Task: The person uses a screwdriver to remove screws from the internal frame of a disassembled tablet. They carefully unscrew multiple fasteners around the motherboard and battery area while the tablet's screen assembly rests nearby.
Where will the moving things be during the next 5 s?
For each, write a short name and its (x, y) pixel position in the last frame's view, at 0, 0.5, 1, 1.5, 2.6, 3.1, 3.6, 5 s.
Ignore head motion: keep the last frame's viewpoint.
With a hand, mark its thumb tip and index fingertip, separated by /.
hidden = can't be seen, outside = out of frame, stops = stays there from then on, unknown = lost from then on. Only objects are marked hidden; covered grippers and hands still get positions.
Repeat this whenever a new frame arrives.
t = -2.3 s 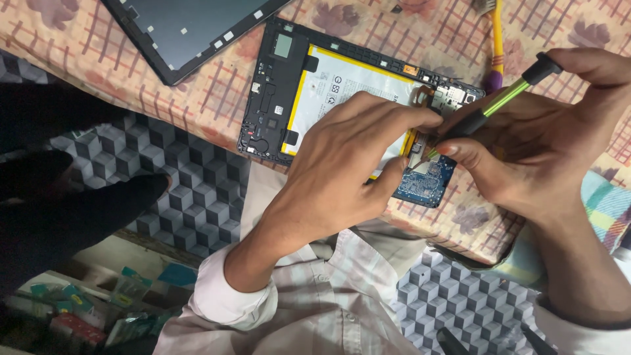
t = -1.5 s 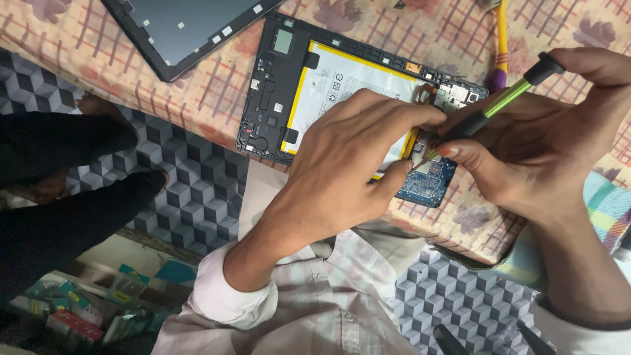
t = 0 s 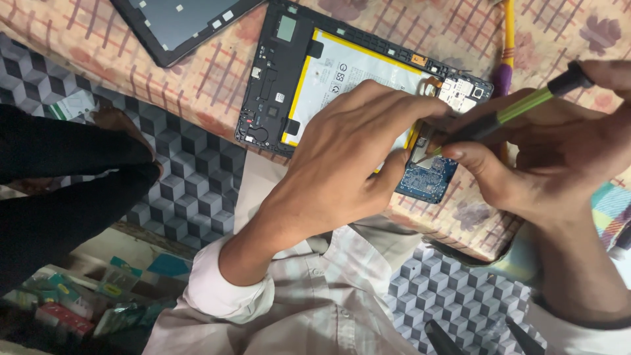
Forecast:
green and black precision screwdriver: (500, 117) (486, 158) (482, 165) (479, 174) (476, 154) (490, 159) (478, 173) (475, 188)
left hand: (395, 153)/(430, 108) (394, 153)/(431, 108) (390, 167)/(443, 109) (396, 164)/(443, 110) (395, 149)/(449, 72) (403, 140)/(451, 79) (401, 138)/(449, 74) (403, 138)/(449, 79)
right hand: (460, 141)/(585, 65) (443, 169)/(475, 120) (490, 186)/(459, 152) (503, 161)/(458, 159) (478, 182)/(481, 142) (490, 172)/(481, 144) (525, 162)/(460, 161) (539, 191)/(459, 180)

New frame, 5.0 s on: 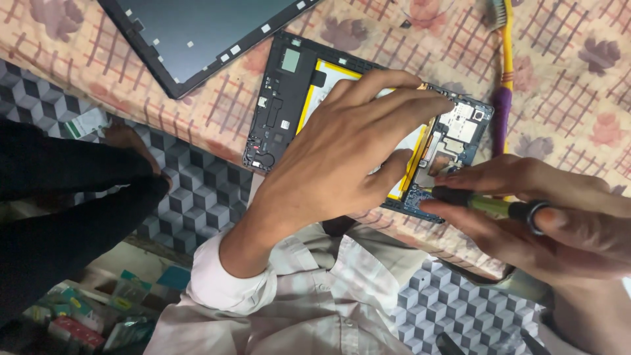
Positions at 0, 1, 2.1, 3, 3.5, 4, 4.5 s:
green and black precision screwdriver: (473, 201) (480, 193) (474, 204) (472, 217) (476, 210) (454, 221) (456, 220)
left hand: (401, 153)/(444, 98) (397, 154)/(438, 98) (396, 151)/(444, 99) (397, 176)/(449, 124) (400, 165)/(452, 113) (400, 157)/(448, 106) (416, 164)/(473, 114)
right hand: (534, 206)/(458, 192) (541, 197)/(463, 193) (539, 205)/(442, 193) (441, 228)/(528, 197) (435, 209)/(527, 191) (415, 207)/(514, 224) (431, 227)/(482, 232)

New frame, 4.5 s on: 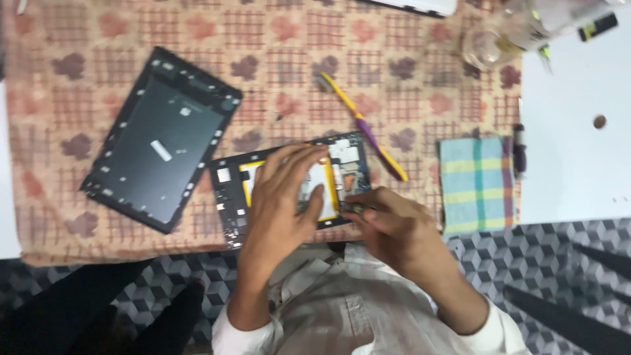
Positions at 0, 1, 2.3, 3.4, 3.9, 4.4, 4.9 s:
green and black precision screwdriver: (355, 208) (422, 179) (410, 184) (451, 179) (456, 186) (459, 188) (465, 194)
left hand: (319, 189)/(323, 148) (105, 202)/(91, 185) (165, 181)/(169, 179) (374, 191)/(379, 194) (376, 187)/(384, 189) (375, 194)/(385, 195) (386, 195)/(389, 191)
right hand: (350, 220)/(365, 208) (409, 188)/(461, 154) (403, 193)/(437, 151) (452, 187)/(479, 156) (450, 192)/(495, 173) (452, 194)/(500, 173) (452, 197)/(523, 182)

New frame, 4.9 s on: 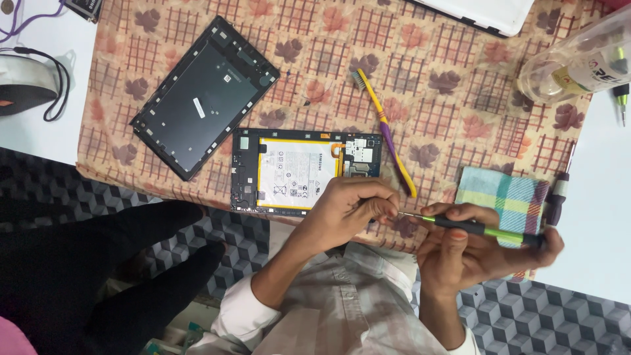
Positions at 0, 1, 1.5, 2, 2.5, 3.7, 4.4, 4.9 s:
green and black precision screwdriver: (473, 228) (468, 218) (432, 212) (402, 194) (381, 174) (376, 164) (355, 158) (360, 149)
left hand: (393, 206)/(397, 202) (368, 197)/(387, 177) (326, 209)/(319, 164) (324, 209)/(317, 153) (321, 209)/(309, 152) stops
right hand: (457, 226)/(542, 234) (430, 205)/(548, 219) (406, 203)/(497, 221) (392, 193)/(434, 199) (377, 175)/(406, 174) (375, 166)/(400, 162) (361, 166)/(355, 152) (365, 164)/(380, 145)

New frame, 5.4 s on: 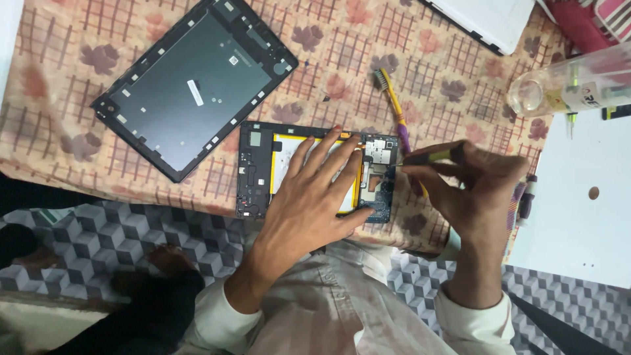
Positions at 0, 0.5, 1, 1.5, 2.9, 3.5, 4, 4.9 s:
green and black precision screwdriver: (429, 158) (423, 155) (430, 156) (423, 155) (422, 153) (430, 149) (418, 146) (418, 161)
right hand: (413, 165)/(474, 140) (410, 173)/(456, 142) (416, 167)/(471, 145) (405, 169)/(436, 155) (414, 164)/(461, 148) (411, 160)/(472, 150) (412, 165)/(444, 138) (417, 167)/(449, 158)

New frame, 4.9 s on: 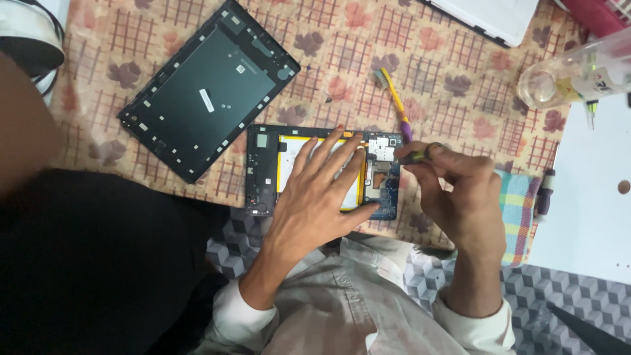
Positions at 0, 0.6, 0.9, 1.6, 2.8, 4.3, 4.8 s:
green and black precision screwdriver: (414, 157) (425, 147) (424, 143) (421, 149) (423, 148) (429, 141) (421, 146)
right hand: (415, 164)/(443, 152) (415, 160)/(462, 139) (405, 158)/(459, 138) (406, 158)/(445, 142) (403, 160)/(455, 143) (401, 151)/(465, 133) (408, 159)/(463, 136)

